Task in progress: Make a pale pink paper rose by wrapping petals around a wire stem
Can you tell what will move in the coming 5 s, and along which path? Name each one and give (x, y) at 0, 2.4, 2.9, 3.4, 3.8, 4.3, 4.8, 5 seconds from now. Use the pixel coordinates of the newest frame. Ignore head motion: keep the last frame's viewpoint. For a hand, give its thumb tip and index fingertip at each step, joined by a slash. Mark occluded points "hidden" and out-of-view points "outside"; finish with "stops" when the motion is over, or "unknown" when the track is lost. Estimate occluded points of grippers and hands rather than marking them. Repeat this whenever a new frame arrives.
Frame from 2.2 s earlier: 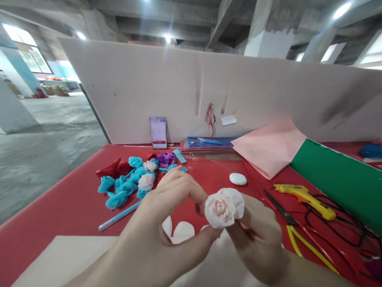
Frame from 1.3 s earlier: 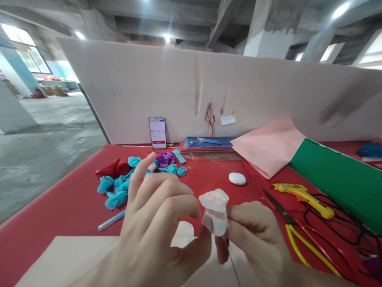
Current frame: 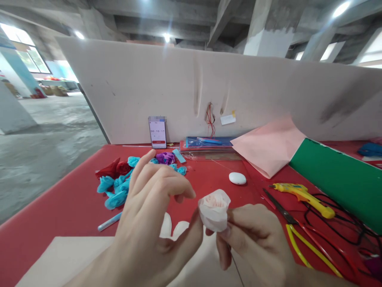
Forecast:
pale pink paper rose on wire stem: (215, 210) (210, 215) (209, 214) (209, 203) (222, 181) (216, 198) (217, 203) (213, 199)
right hand: (217, 223)/(231, 269) (231, 225)/(222, 220) (228, 224)/(223, 229) (222, 215)/(216, 217) (229, 196)/(226, 217) (223, 204)/(221, 227) (219, 210)/(220, 240) (217, 212)/(212, 238)

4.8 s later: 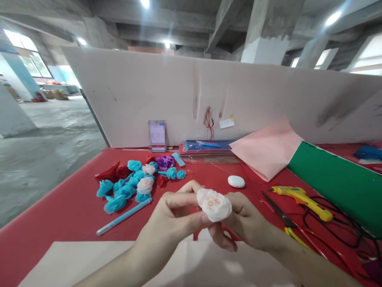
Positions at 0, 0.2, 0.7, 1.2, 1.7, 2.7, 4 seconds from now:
pale pink paper rose on wire stem: (214, 205) (210, 202) (213, 210) (229, 205) (227, 211) (221, 204) (223, 188)
left hand: (217, 212)/(209, 236) (215, 207)/(212, 221) (216, 217)/(209, 220) (223, 216)/(232, 222) (226, 219)/(223, 223) (225, 227)/(224, 226) unknown
right hand: (215, 211)/(217, 241) (213, 213)/(209, 239) (226, 218)/(209, 223) (222, 200)/(211, 194) (221, 206)/(210, 197) (227, 204)/(213, 199) (225, 200)/(220, 218)

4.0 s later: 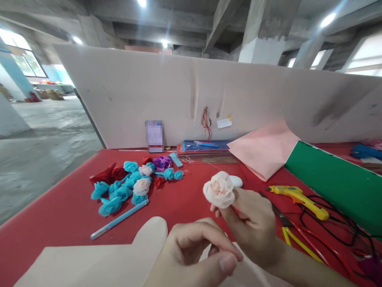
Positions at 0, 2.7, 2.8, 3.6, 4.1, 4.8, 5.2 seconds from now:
pale pink paper rose on wire stem: (219, 190) (201, 241) (206, 247) (207, 264) (210, 280) (224, 224) (220, 220)
right hand: (221, 202)/(216, 221) (210, 235)/(201, 244) (213, 239)/(200, 245) (208, 253)/(213, 268) (207, 271)/(223, 285) (210, 230)/(217, 250) (207, 229)/(215, 251)

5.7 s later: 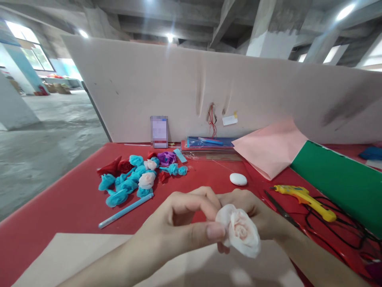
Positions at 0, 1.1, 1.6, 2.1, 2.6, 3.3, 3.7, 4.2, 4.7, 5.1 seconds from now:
pale pink paper rose on wire stem: (238, 230) (182, 210) (181, 218) stops
left hand: (226, 229)/(224, 243) (156, 223)/(161, 221) (157, 223)/(158, 215) (155, 223)/(163, 209) (153, 226)/(164, 215) (158, 225)/(162, 213) (151, 227)/(162, 215) (160, 225)/(162, 212) (156, 225)/(160, 214) (155, 226)/(158, 216)
right hand: (225, 236)/(239, 257) (183, 212)/(180, 235) (182, 223)/(179, 243) stops

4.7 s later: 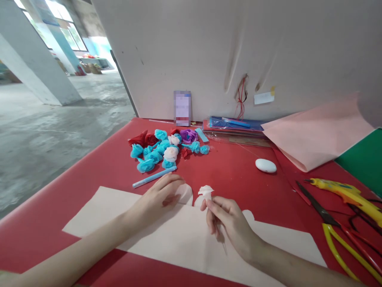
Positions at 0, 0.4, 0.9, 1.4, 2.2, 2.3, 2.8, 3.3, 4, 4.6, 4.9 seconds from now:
pale pink paper rose on wire stem: (206, 193) (206, 192) (206, 192) (205, 193) (205, 193) (205, 193) (206, 193) (206, 192) (184, 171) (195, 178) (193, 199)
single pale pink paper petal: hidden hidden hidden hidden hidden hidden hidden hidden (170, 187) (181, 201) (182, 218)
stack of large pale pink petals: (184, 195) (184, 195) (184, 195) (184, 195) (181, 194) (183, 195) (178, 188) (176, 185) (175, 186) (174, 186) (178, 185)
left hand: (182, 195)/(185, 185) (181, 196)/(184, 188) (177, 191)/(179, 184) (176, 192)/(179, 184) (177, 189)/(179, 183) (180, 191)/(182, 183) (172, 180)/(173, 175) (169, 174)/(169, 169) unknown
right hand: (207, 197)/(203, 214) (207, 198)/(203, 214) (207, 198)/(203, 215) (207, 197)/(202, 215) (207, 198)/(203, 215) (207, 197)/(203, 214) (207, 197)/(203, 214) (206, 196)/(202, 214) (182, 174)/(184, 187) (196, 184)/(195, 198) (193, 203)/(192, 220)

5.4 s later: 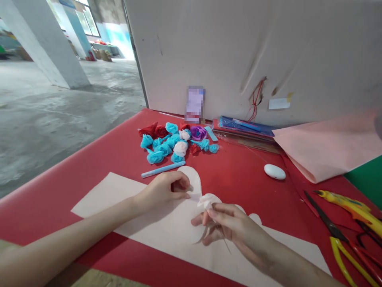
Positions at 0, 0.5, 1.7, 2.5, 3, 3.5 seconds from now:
pale pink paper rose on wire stem: (207, 203) (202, 211) (235, 178) (240, 179) (243, 176) (262, 164)
single pale pink paper petal: (190, 223) (188, 224) (209, 184) (219, 185) (221, 184) (236, 168)
long pale pink paper strip: (179, 237) (179, 237) (179, 237) (185, 231) stops
left hand: (190, 189)/(191, 183) (189, 191)/(192, 185) (188, 202)/(191, 197) (186, 200)/(182, 202) (188, 199)/(186, 199) (185, 197)/(186, 199)
right hand: (207, 206)/(204, 228) (203, 214)/(204, 236) (236, 183)/(232, 192) (241, 184)/(235, 197) (244, 180)/(238, 191) (261, 168)/(259, 172)

